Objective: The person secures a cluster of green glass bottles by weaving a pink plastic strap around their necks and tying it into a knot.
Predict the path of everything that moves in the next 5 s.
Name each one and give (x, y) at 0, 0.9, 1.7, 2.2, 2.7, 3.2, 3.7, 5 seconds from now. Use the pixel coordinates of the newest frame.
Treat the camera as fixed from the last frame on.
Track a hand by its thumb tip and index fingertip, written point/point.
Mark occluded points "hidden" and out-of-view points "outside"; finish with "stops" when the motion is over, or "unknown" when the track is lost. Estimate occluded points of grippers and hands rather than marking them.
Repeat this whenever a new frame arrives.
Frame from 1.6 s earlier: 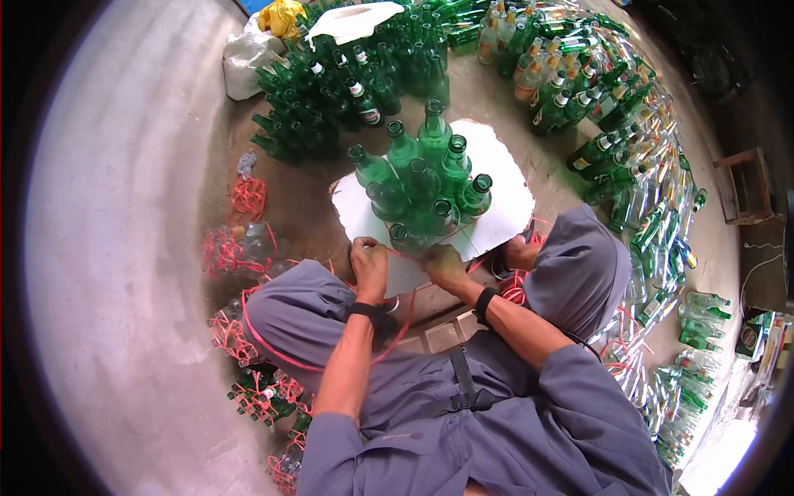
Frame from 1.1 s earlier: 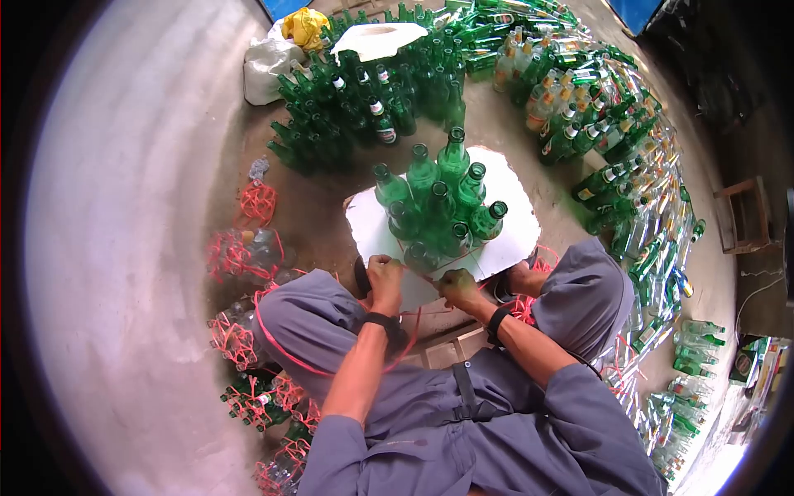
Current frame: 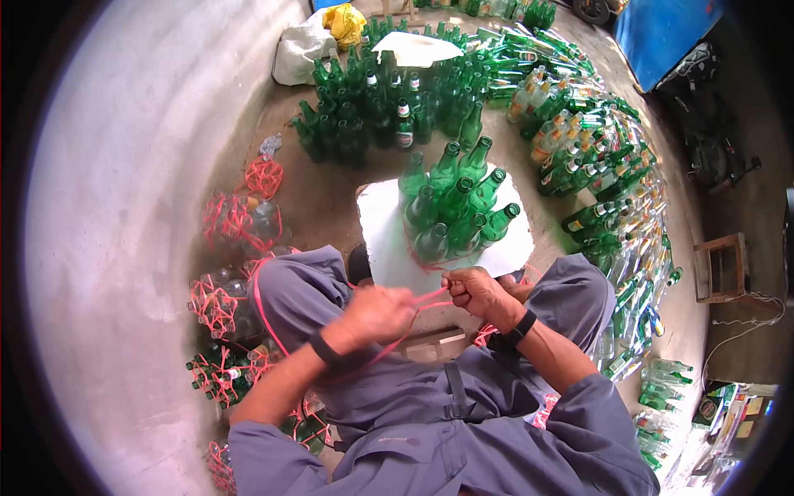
pink plastic strap: (428, 299) (363, 283) (423, 300) (431, 299) (429, 300) (417, 279) (408, 271) (431, 233)
left hand: (408, 310)/(404, 304) (318, 294)/(324, 274) (433, 303)/(425, 295) (432, 302)/(430, 289) (423, 314)/(434, 326) (431, 281)/(443, 289) (422, 288)/(434, 279) (427, 249)/(440, 255)
right hand: (444, 278)/(446, 281) (436, 274)/(439, 287) (417, 287)/(422, 293) (422, 274)/(428, 284) (423, 272)/(424, 275) (423, 283)/(422, 278) (419, 300)/(411, 289) (441, 240)/(437, 244)

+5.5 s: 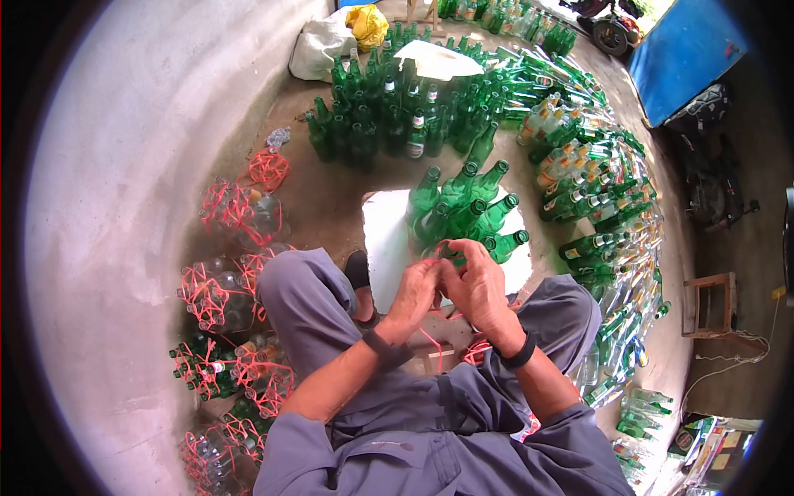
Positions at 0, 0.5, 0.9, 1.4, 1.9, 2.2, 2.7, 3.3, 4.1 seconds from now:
pink plastic strap: (437, 258) (418, 280) (446, 305) (433, 279) (415, 253) (438, 298) (416, 275) (435, 300) (446, 299)
left hand: (440, 261)/(453, 278) (410, 298)/(420, 312) (445, 342)/(444, 337) (429, 295)/(426, 313) (399, 221)/(392, 246) (438, 280)/(437, 306) (397, 262)/(388, 280) (432, 320)/(431, 342) (439, 298)/(442, 307)
right hand: (446, 262)/(453, 240) (443, 258)/(456, 238) (442, 261)/(453, 243) (444, 259)/(455, 248) (442, 261)/(457, 250) (443, 260)/(455, 250) (443, 258)/(456, 253) (454, 273)/(465, 260) (449, 308)/(454, 303)

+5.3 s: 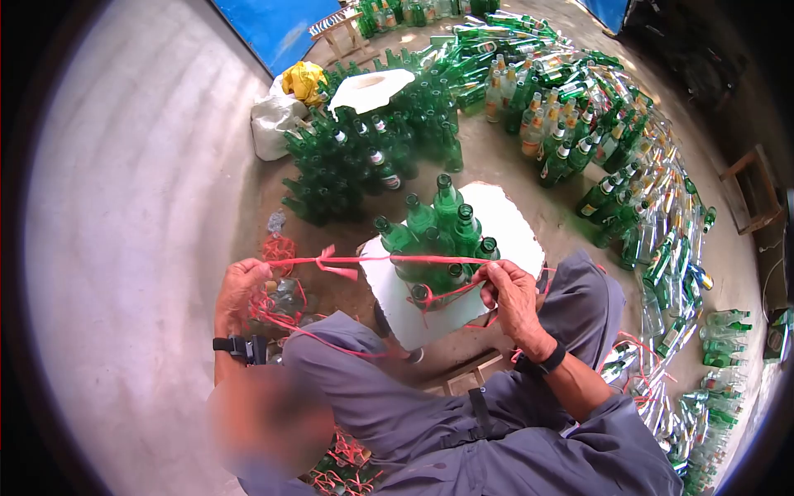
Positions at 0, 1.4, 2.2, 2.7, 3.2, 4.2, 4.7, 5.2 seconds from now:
pink plastic strap: (385, 259) (454, 290) (437, 297) (439, 297) (450, 288) (460, 279) stops
left hand: (268, 269)/(269, 275) (374, 265)/(377, 271) (430, 330)/(439, 348) (418, 323)/(415, 319) (430, 297)/(424, 281) (430, 298)/(442, 287) (446, 304)/(440, 295) (439, 302)/(433, 298)
right hand: (492, 263)/(478, 274) (498, 253)/(487, 268) (426, 315)/(424, 321) (429, 314)/(420, 317) (430, 317)/(425, 319) (457, 298)/(450, 305) (455, 294)/(449, 302) (478, 247)/(488, 242)

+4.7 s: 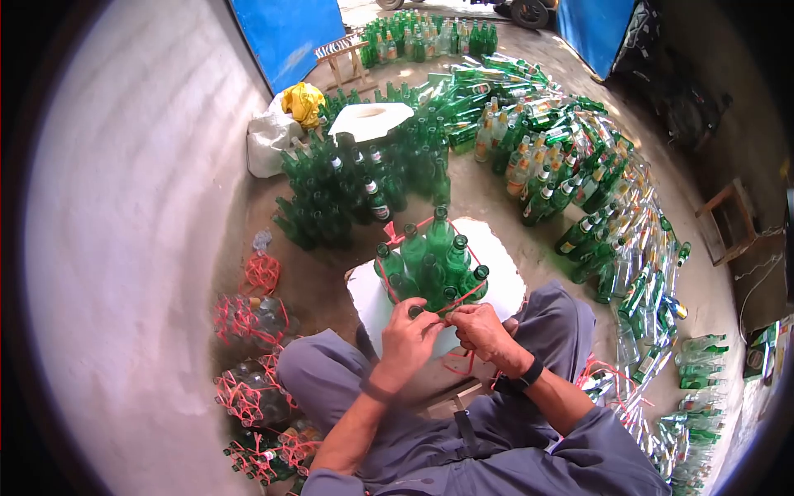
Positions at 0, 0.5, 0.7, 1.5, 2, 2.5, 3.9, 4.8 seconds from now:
pink plastic strap: (454, 304) (451, 303) (452, 303) (442, 308) (443, 306) (442, 306) (391, 294) (375, 282)
cluster of green glass bottles: (429, 265) (429, 265) (429, 265) (417, 268) (423, 266) (413, 269) (401, 275) (415, 271)
right hand: (448, 318)/(442, 325) (475, 273)/(484, 269) (466, 251)/(476, 234) (448, 257)/(461, 244) (465, 246)/(478, 237) (437, 263)/(438, 242) (386, 271)/(405, 255) (370, 307)/(390, 296)

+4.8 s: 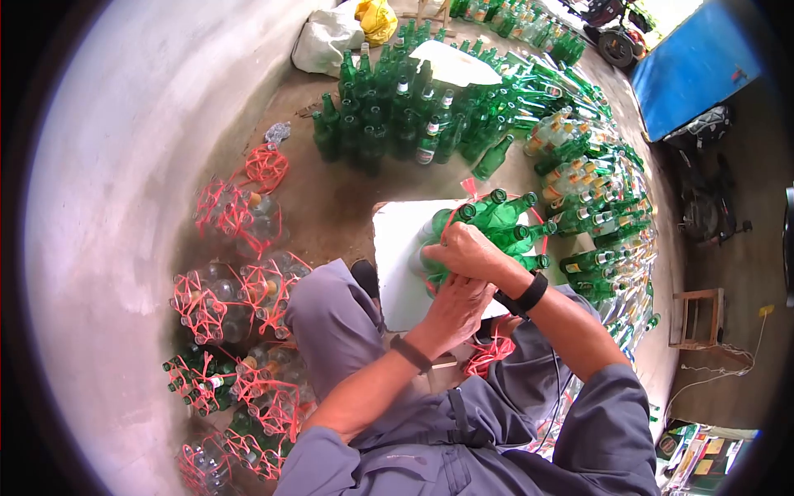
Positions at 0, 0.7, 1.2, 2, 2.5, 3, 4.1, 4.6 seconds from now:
pink plastic strap: (444, 233) (509, 286) stops
cluster of green glass bottles: (486, 238) (501, 244) (512, 244) (503, 239) (505, 239) (500, 241) (488, 236) (485, 240)
single green glass bottle: hidden hidden hidden (597, 292) (584, 297) (646, 241) (522, 240) (508, 240)
right hand: (425, 258)/(447, 252) (600, 250)/(601, 238) (544, 360)/(547, 365) (597, 297)/(606, 293) (600, 295)/(604, 302) (696, 267)/(691, 267) (528, 238)/(549, 236) (520, 223)/(541, 223)

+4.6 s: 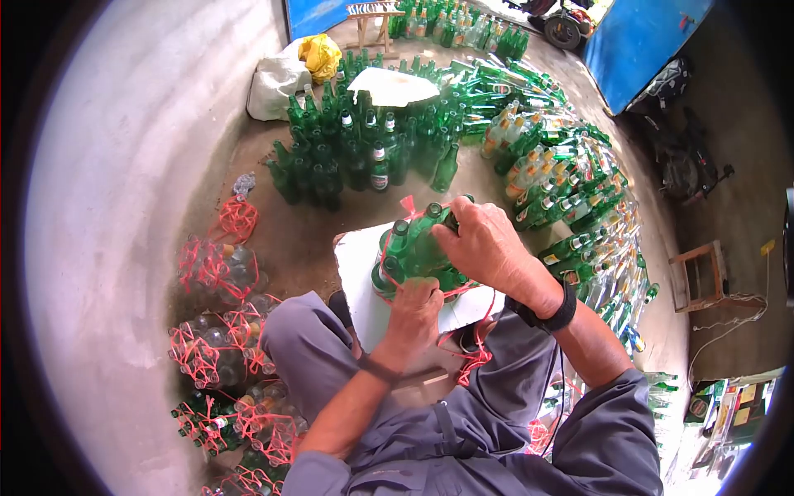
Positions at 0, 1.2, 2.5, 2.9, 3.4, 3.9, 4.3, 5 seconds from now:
pink plastic strap: (453, 293) (451, 294) (464, 296) (462, 288) (459, 282) (468, 283) (467, 282) (477, 272)
cluster of green glass bottles: (424, 252) (434, 254) (453, 258) (453, 255) (452, 254) (454, 255) (465, 256) (452, 246)
left hand: (437, 305)/(440, 297) (438, 305)/(439, 297) (448, 307)/(447, 296) (446, 298)/(444, 292) (441, 295)/(449, 278) (441, 296)/(451, 282) (452, 302)/(453, 288) (485, 288)/(478, 269)
right hand: (438, 229)/(462, 225) (431, 256)/(443, 240) (476, 305)/(486, 310) (476, 285)/(490, 289) (468, 268)/(482, 275) (473, 288)/(467, 286) (464, 282)/(468, 293) (471, 289)/(472, 297)

